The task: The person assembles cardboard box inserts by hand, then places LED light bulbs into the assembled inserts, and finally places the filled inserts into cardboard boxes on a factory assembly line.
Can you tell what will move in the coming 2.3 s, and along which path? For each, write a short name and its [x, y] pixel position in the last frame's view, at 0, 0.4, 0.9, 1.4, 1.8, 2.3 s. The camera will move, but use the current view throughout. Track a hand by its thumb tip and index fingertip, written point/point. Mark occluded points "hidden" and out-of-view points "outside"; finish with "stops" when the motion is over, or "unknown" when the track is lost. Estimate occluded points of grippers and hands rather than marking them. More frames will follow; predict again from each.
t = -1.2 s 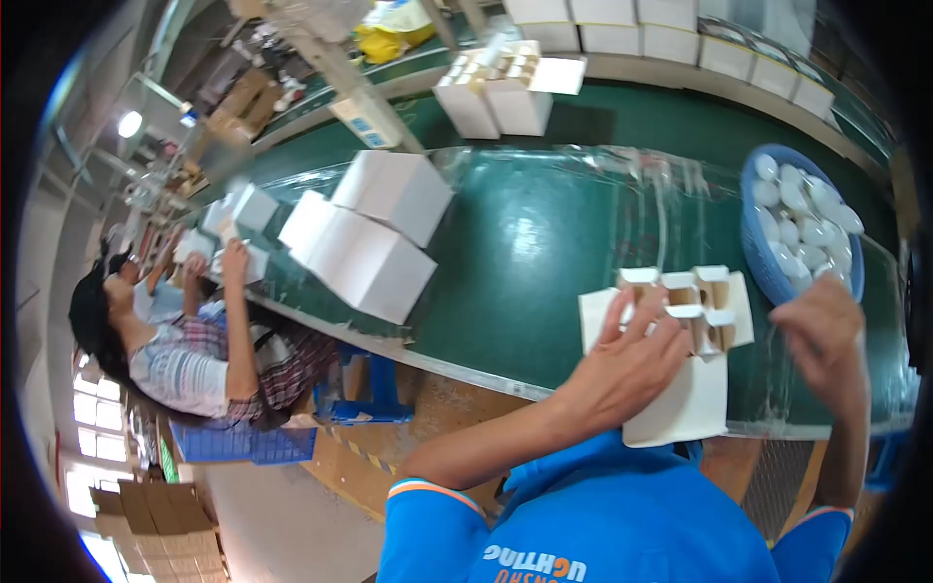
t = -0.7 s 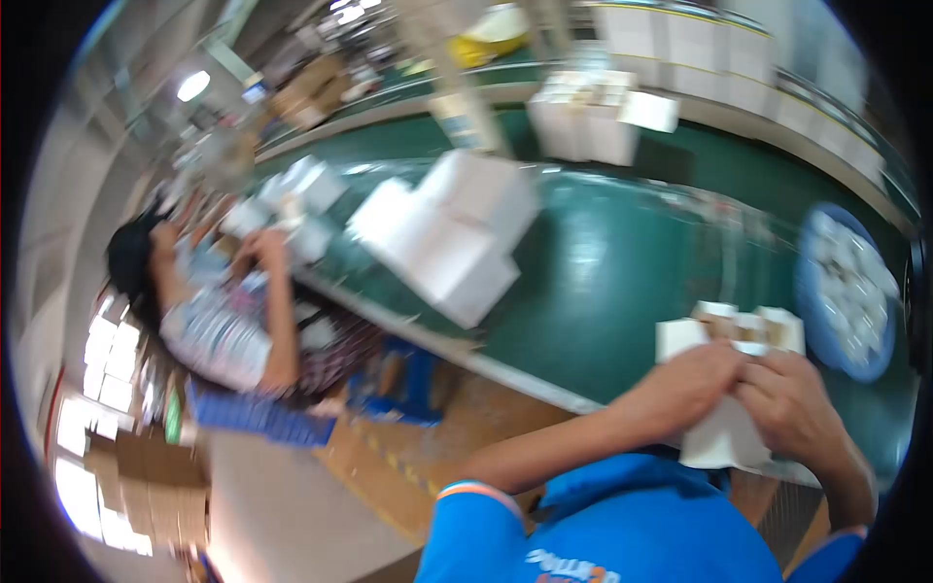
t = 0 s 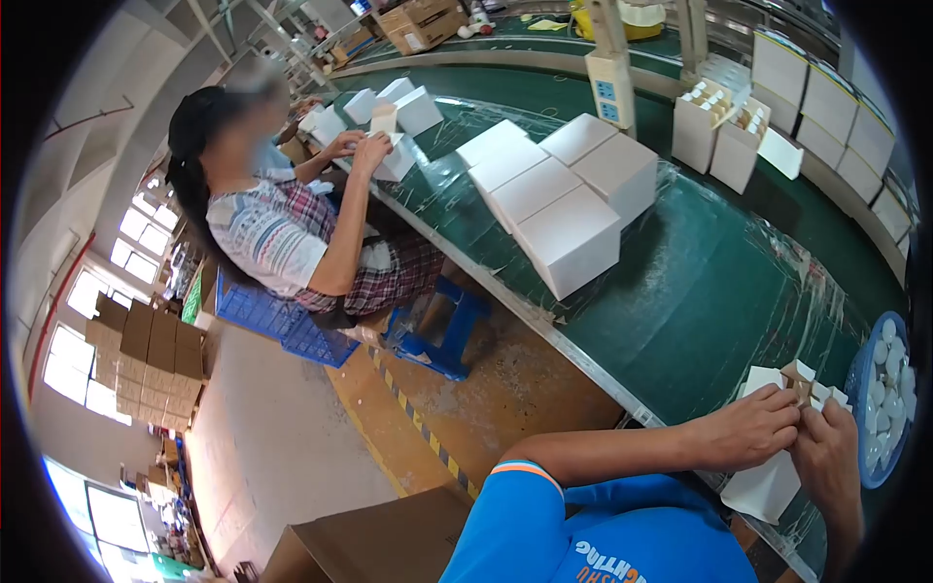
right hand: [793, 444]/[800, 433] [805, 434]/[809, 416] [793, 435]/[797, 426] [796, 439]/[802, 436] [792, 442]/[799, 438] [805, 435]/[808, 423]

